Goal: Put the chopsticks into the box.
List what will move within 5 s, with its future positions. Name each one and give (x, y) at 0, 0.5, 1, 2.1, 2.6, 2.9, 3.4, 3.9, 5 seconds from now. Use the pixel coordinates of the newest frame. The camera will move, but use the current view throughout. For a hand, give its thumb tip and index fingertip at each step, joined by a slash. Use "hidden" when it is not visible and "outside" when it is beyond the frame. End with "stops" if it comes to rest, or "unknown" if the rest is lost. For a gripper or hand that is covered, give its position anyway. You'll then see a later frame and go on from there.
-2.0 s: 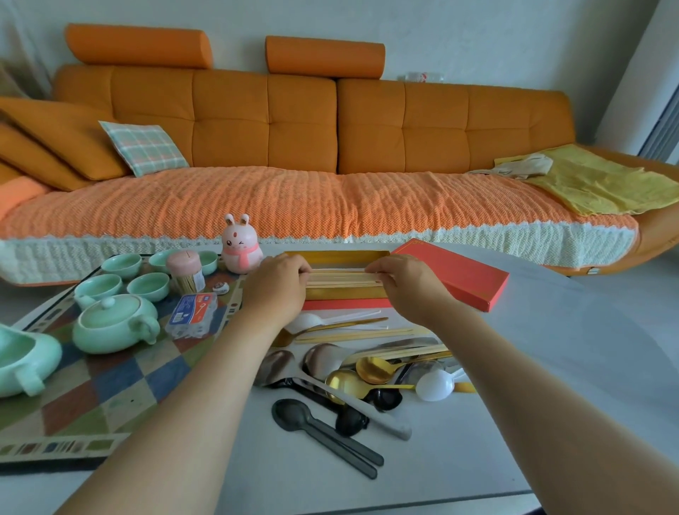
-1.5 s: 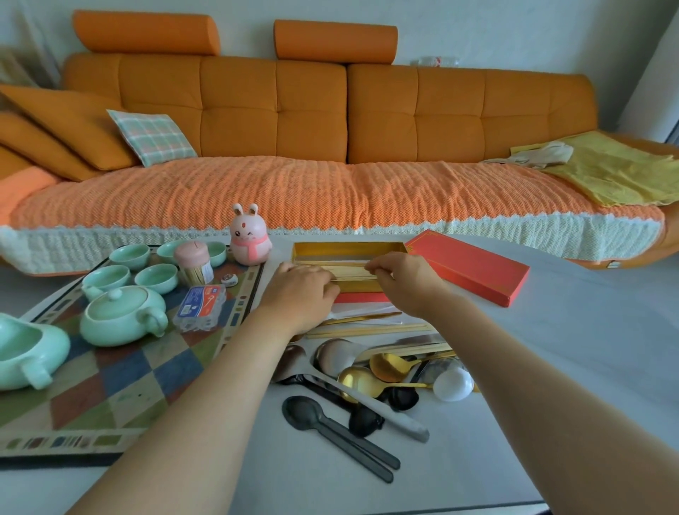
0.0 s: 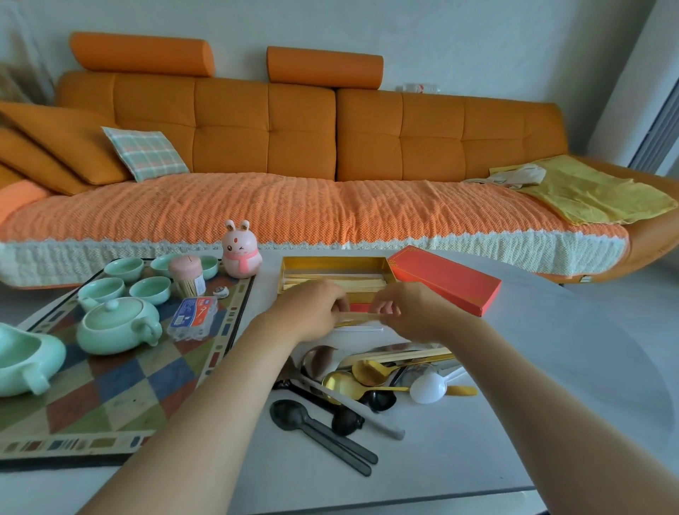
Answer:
pale wooden chopsticks: (358, 316) (330, 284) (327, 285) (327, 285) hidden hidden hidden hidden hidden
slim gold spoon: (326, 330) (326, 330) (326, 330) (312, 312) (325, 282) hidden hidden hidden hidden
pale wooden chopsticks: (403, 353) (403, 353) (403, 353) (403, 353) (403, 353) (403, 353) (403, 353) (403, 353) (369, 327)
silver tablespoon: (361, 354) (361, 354) (361, 354) (361, 354) (361, 354) (361, 354) (361, 354) (361, 337) (351, 331)
left hand: (342, 309)/(348, 312) (309, 288)/(315, 267) (326, 299)/(330, 284) (280, 317)/(292, 312) (306, 283)/(310, 270) (314, 298)/(314, 280) (354, 308)/(347, 298) (352, 350)/(354, 342) (363, 318)/(361, 317)
right hand: (380, 315)/(369, 314) (374, 278)/(352, 277) (357, 295)/(345, 293) (333, 309)/(331, 310) (364, 279)/(341, 278) (350, 283)/(337, 288) (368, 302)/(364, 307) (378, 335)/(375, 336) (384, 330)/(382, 328)

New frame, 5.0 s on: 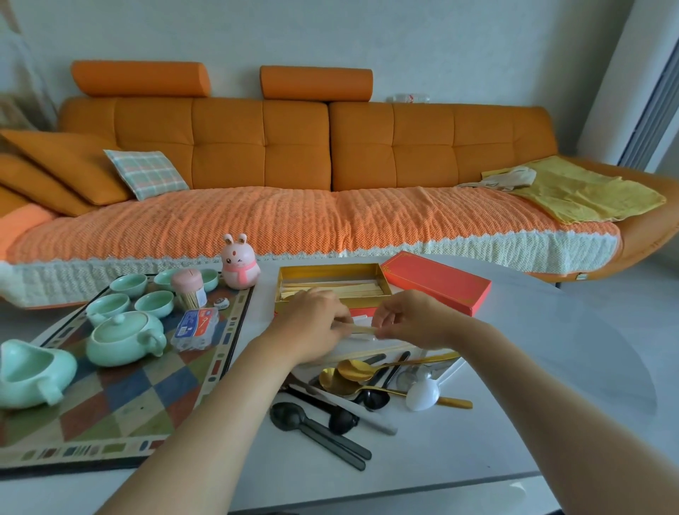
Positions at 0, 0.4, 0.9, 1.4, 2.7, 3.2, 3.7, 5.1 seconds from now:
pale wooden chopsticks: (361, 330) (330, 282) (330, 288) (330, 288) hidden hidden hidden hidden
pale wooden chopsticks: (359, 356) (359, 356) (359, 356) (359, 356) (332, 280) (327, 287) (327, 287) hidden
silver tablespoon: (355, 337) (355, 337) (355, 337) (355, 337) (355, 337) (355, 337) (355, 337) (333, 287)
left hand: (356, 322)/(354, 321) (292, 280)/(299, 276) (311, 297)/(309, 287) (323, 301)/(325, 288) (302, 279)/(306, 277) (304, 287)/(307, 291) (316, 300)/(325, 290) (315, 295)/(310, 270)
right hand: (375, 333)/(374, 330) (375, 279)/(362, 278) (363, 279)/(348, 276) (354, 293)/(342, 294) (372, 275)/(357, 274) (352, 280)/(336, 281) (351, 301)/(335, 298) (349, 286)/(348, 289)

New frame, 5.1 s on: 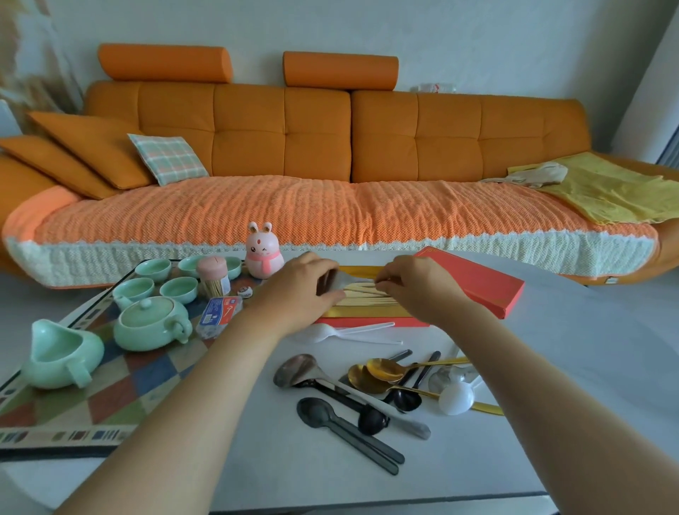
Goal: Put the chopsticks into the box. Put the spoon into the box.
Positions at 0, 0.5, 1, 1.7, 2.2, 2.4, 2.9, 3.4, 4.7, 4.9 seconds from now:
large silver spoon: (352, 393) (352, 393) (352, 393) (352, 393) (342, 318) (347, 293) (353, 274) (358, 281) stops
gold spoon: (415, 365) (415, 365) (415, 365) (415, 365) (415, 365) (415, 365) (415, 365) (415, 365) (417, 342) (410, 305)
left hand: (345, 289)/(340, 262) (342, 295)/(340, 274) (346, 302)/(341, 275) (317, 391)/(327, 352) (322, 314)/(322, 296) (322, 282)/(321, 274) (327, 277)/(323, 255) (338, 285)/(334, 265) (398, 329)/(407, 331) (380, 289)/(392, 291)
right hand: (379, 281)/(377, 283) (369, 281)/(366, 285) (360, 293)/(356, 293) (325, 371)/(336, 370) (338, 331)/(345, 333) (353, 302)/(347, 304) (380, 269)/(365, 268) (388, 275)/(369, 275) (422, 336)/(416, 340) (409, 309)/(406, 313)

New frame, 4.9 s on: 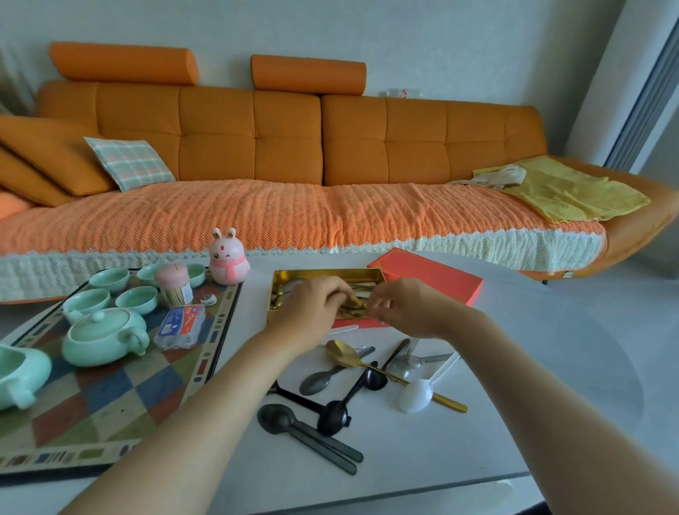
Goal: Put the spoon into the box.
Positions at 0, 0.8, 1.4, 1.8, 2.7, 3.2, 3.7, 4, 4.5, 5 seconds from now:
gold spoon: (368, 306) (326, 291) hidden hidden hidden hidden hidden hidden hidden hidden
long gold spoon: (390, 375) (390, 375) (390, 375) (373, 353) (320, 288) (320, 294) hidden hidden hidden hidden
small white plastic spoon: (316, 341) (316, 341) (316, 341) (316, 341) (316, 341) (316, 341) (316, 341) (317, 343) (315, 296) (323, 274)
left hand: (342, 291)/(353, 293) (292, 294)/(300, 294) (316, 336)/(348, 331) (339, 332)/(347, 335) (269, 274)/(277, 271) (287, 293)/(294, 290) (298, 310)/(303, 305) (302, 335)/(313, 327) (297, 297)/(304, 291) (307, 288)/(304, 264)
right hand: (371, 310)/(368, 314) (351, 295)/(332, 306) (359, 324)/(347, 331) (363, 334)/(353, 348) (345, 288)/(329, 287) (356, 295)/(336, 304) (338, 311)/(331, 318) (330, 341)/(329, 344) (340, 300)/(329, 303) (369, 271)/(352, 274)

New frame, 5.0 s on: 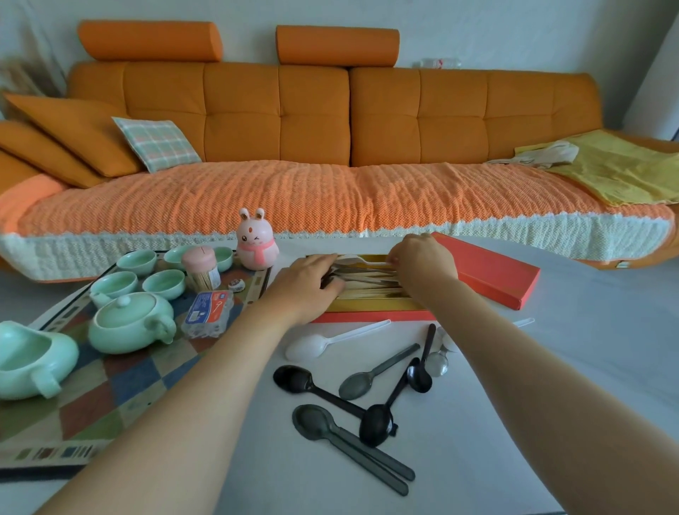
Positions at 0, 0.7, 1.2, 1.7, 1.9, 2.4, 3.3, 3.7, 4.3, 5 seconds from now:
white plastic spoon: (336, 339) (336, 339) (329, 347) (333, 293) (360, 276) (363, 287) stops
white round soup spoon: (453, 341) (453, 341) (453, 341) (453, 341) (453, 341) (453, 341) (488, 345) (476, 340) (372, 279) (377, 296)
left hand: (343, 275)/(339, 249) (337, 280)/(335, 269) (324, 349)/(324, 333) (325, 289)/(332, 285) (332, 277)/(338, 255) (346, 292)/(350, 283) (436, 321)/(441, 308) (454, 333)/(455, 314) (343, 269)/(350, 264) (362, 296)/(362, 281)
right hand: (411, 257)/(391, 261) (380, 268)/(360, 271) (345, 336)/(338, 336) (359, 302)/(356, 307) (388, 274)/(384, 278) (383, 282)/(380, 286) (483, 334)/(448, 322) (463, 335)/(443, 319) (415, 266)/(394, 269) (423, 281)/(391, 284)

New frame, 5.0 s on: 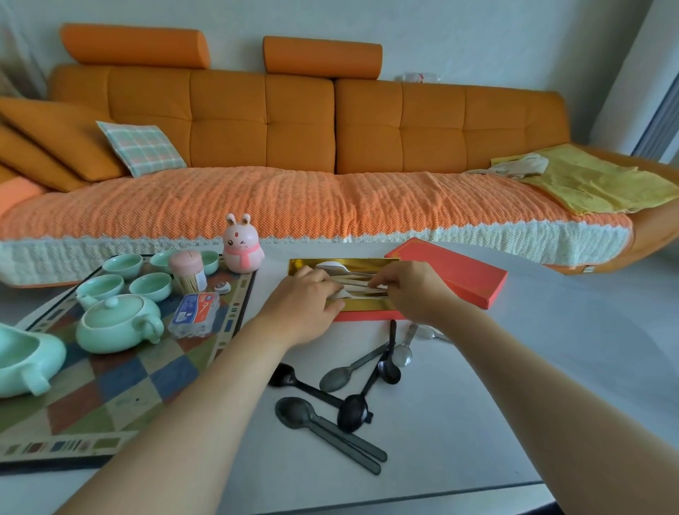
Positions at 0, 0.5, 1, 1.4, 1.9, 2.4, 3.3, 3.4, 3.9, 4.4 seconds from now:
shiny silver spoon: (437, 334) (440, 337) (422, 326) (369, 278) (360, 285) (378, 284) hidden hidden hidden hidden
small silver teaspoon: (406, 345) (406, 345) (406, 345) (406, 345) (406, 345) (406, 345) (388, 307) (373, 287) (359, 283) (358, 284)
left hand: (343, 296)/(343, 283) (403, 322)/(410, 313) (412, 328)/(412, 329) (347, 277)/(348, 270) (352, 301)/(351, 282) (367, 305)/(367, 302) (381, 309)/(379, 313) (362, 289)/(360, 292) (345, 301)/(350, 282) (347, 298)/(350, 286)
right hand: (399, 282)/(370, 286) (423, 334)/(426, 329) (415, 330)/(418, 333) (401, 278)/(388, 277) (390, 281)/(368, 284) (409, 301)/(391, 311) (393, 309)/(391, 311) (396, 289)/(385, 289) (391, 279)/(370, 284) (390, 289)/(366, 295)

